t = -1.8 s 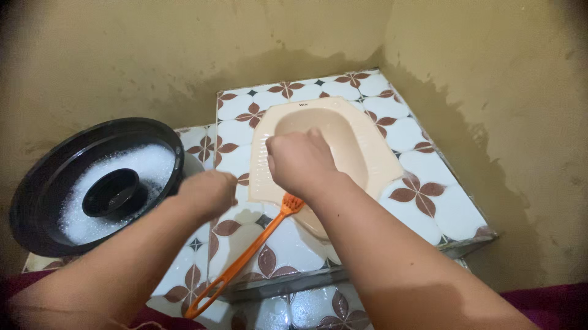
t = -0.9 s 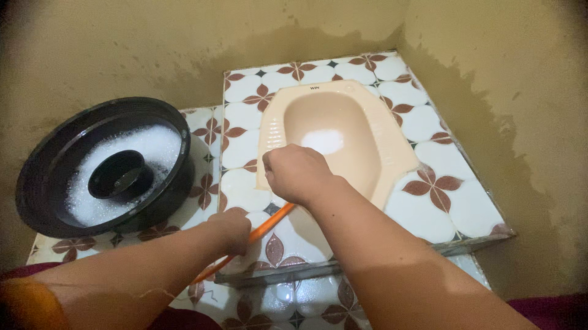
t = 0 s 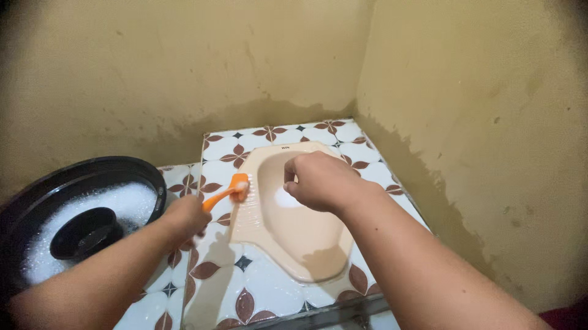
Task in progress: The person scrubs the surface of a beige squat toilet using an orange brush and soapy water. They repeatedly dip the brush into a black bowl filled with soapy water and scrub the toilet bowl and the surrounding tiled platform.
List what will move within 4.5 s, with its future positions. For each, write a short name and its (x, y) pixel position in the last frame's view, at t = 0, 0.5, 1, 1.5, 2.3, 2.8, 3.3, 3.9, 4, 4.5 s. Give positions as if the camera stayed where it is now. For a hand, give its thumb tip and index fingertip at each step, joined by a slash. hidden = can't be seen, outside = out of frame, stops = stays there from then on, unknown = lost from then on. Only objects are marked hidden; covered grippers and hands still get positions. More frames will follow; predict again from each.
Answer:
orange long-handled brush: (210, 203) (195, 176) (218, 154) (208, 167) (206, 176) (194, 188) (199, 182) (202, 188) (210, 200) (220, 249)
left hand: (210, 218)/(206, 221) (192, 183)/(183, 189) (210, 163)/(205, 167) (197, 174)/(194, 184) (195, 182)/(194, 190) (187, 193)/(185, 200) (192, 188)/(190, 198) (198, 206)/(194, 191) (196, 233)/(198, 209) (199, 276)/(209, 253)
right hand: (293, 188)/(292, 186) (279, 168)/(281, 162) (288, 154)/(290, 152) (271, 164)/(275, 161) (257, 172)/(264, 168) (275, 152)/(275, 152) (309, 167)/(303, 172) (260, 159)/(259, 166) (240, 163)/(238, 168) (204, 177)/(206, 182)

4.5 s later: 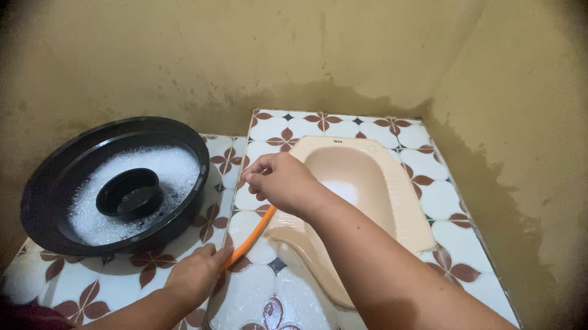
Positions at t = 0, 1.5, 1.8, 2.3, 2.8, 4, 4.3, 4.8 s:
orange long-handled brush: (243, 248) (247, 250) (247, 250) (247, 250) (247, 250) (247, 250) (241, 258) (250, 222)
small black plastic bowl: (129, 192) (119, 190) (127, 206) (130, 202) (220, 112) (442, 202) (337, 206) (336, 191)
left hand: (218, 276)/(232, 251) (139, 205)/(130, 208) (136, 218)/(125, 221) (125, 213)/(126, 216) (195, 129)/(200, 129) (243, 239)/(243, 235) (223, 280)/(220, 269) (238, 233)/(237, 229)
right hand: (247, 178)/(247, 182) (170, 185)/(174, 188) (186, 181)/(186, 186) (193, 181)/(194, 183) (243, 140)/(281, 133) (403, 193)/(394, 190) (330, 205)/(338, 195) (329, 194)/(345, 170)

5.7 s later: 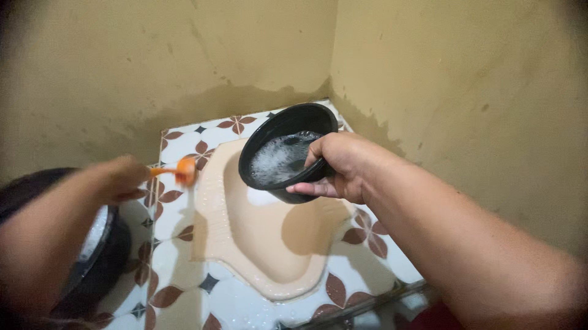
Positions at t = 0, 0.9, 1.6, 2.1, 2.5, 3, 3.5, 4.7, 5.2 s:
orange long-handled brush: (157, 171) (139, 228) (137, 230) (133, 223) (109, 240) (110, 246) (78, 265) (120, 256) (165, 265)
small black plastic bowl: (288, 149) (263, 140) (261, 152) (235, 162) (242, 170) (245, 173) (272, 174) (241, 194) (278, 204)
left hand: (142, 174)/(142, 188) (116, 230)/(132, 228) (128, 243)/(126, 262) (105, 238)/(99, 246) (86, 247)/(79, 259) (86, 257)/(83, 272) (29, 260)/(21, 273) (91, 240)/(64, 244) (131, 258)/(111, 256)
right hand: (309, 159)/(302, 157) (281, 152)/(274, 151) (285, 164)/(277, 167) (263, 176)/(257, 184) (267, 184)/(262, 188) (274, 187)/(270, 190) (301, 189)/(292, 189) (273, 210)/(265, 210) (315, 226)/(311, 229)

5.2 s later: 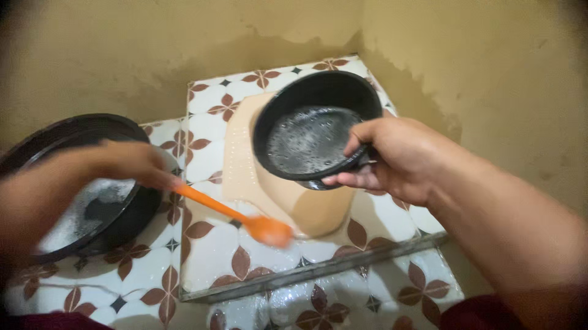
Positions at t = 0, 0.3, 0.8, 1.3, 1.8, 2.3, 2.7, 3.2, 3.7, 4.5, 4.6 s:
orange long-handled brush: (202, 199) (167, 189) (176, 193) (184, 210) (194, 217) (200, 220) (184, 204) (199, 226) (169, 206) (186, 187) (159, 179)
small black plastic bowl: (317, 126) (332, 122) (333, 130) (337, 118) (340, 114) (336, 137) (308, 167) (333, 129) (351, 118) (332, 133) (336, 131)
left hand: (176, 186)/(157, 185) (146, 182)/(121, 182) (157, 180)/(129, 183) (163, 201)/(129, 205) (173, 210)/(139, 215) (164, 207)/(135, 212) (160, 200)/(124, 211) (163, 215)/(137, 219) (140, 197)/(103, 204) (157, 172)/(121, 170) (144, 171)/(109, 171)
right hand: (351, 144)/(346, 151) (363, 143)/(352, 139) (367, 150)/(366, 138) (370, 136)/(361, 143) (372, 133)/(364, 140) (364, 151)/(354, 148) (333, 179)/(353, 133) (357, 143)/(346, 149) (373, 134)/(359, 144) (354, 151)/(342, 158) (356, 147)/(344, 155)

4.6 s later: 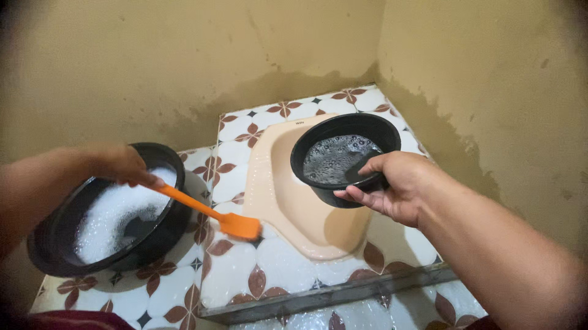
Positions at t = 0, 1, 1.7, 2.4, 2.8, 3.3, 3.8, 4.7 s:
orange long-handled brush: (184, 199) (184, 222) (170, 223) (232, 230) (220, 227) (186, 208) (181, 208) (179, 219)
left hand: (171, 191)/(141, 191) (159, 208)/(131, 206) (149, 206)/(122, 200) (213, 221)/(187, 215) (201, 217)/(166, 213) (169, 201)/(137, 205) (167, 198)/(131, 202) (159, 211)/(124, 214)
right hand: (365, 169)/(354, 176) (366, 167)/(355, 173) (369, 165)/(359, 174) (375, 158)/(365, 167) (376, 160)/(367, 168) (369, 166)/(361, 174) (367, 169)/(358, 176) (371, 168)/(366, 178)

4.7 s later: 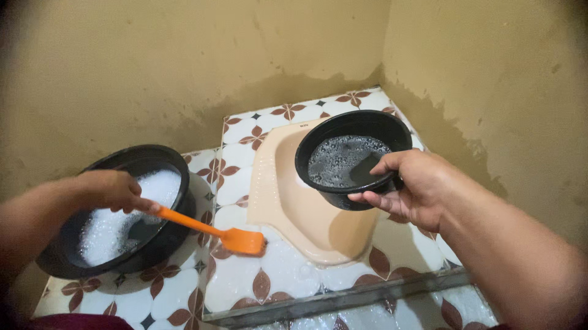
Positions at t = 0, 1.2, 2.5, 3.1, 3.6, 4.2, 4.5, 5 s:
orange long-handled brush: (183, 220) (172, 230) (223, 232) (283, 245) (283, 241) (257, 230) (260, 249) (278, 242)
small black plastic bowl: (354, 154) (354, 148) (359, 143) (362, 141) (370, 139) (364, 140) stops
left hand: (163, 213)/(128, 215) (144, 222)/(118, 230) (207, 232)/(166, 223) (273, 247)/(226, 241) (279, 246)/(235, 232) (241, 231)/(211, 230) (241, 246)/(216, 254) (269, 244)/(237, 239)
right hand: (377, 169)/(371, 179) (379, 161)/(371, 172) (383, 157)/(374, 168) (385, 155)/(373, 163) (391, 152)/(378, 165) stops

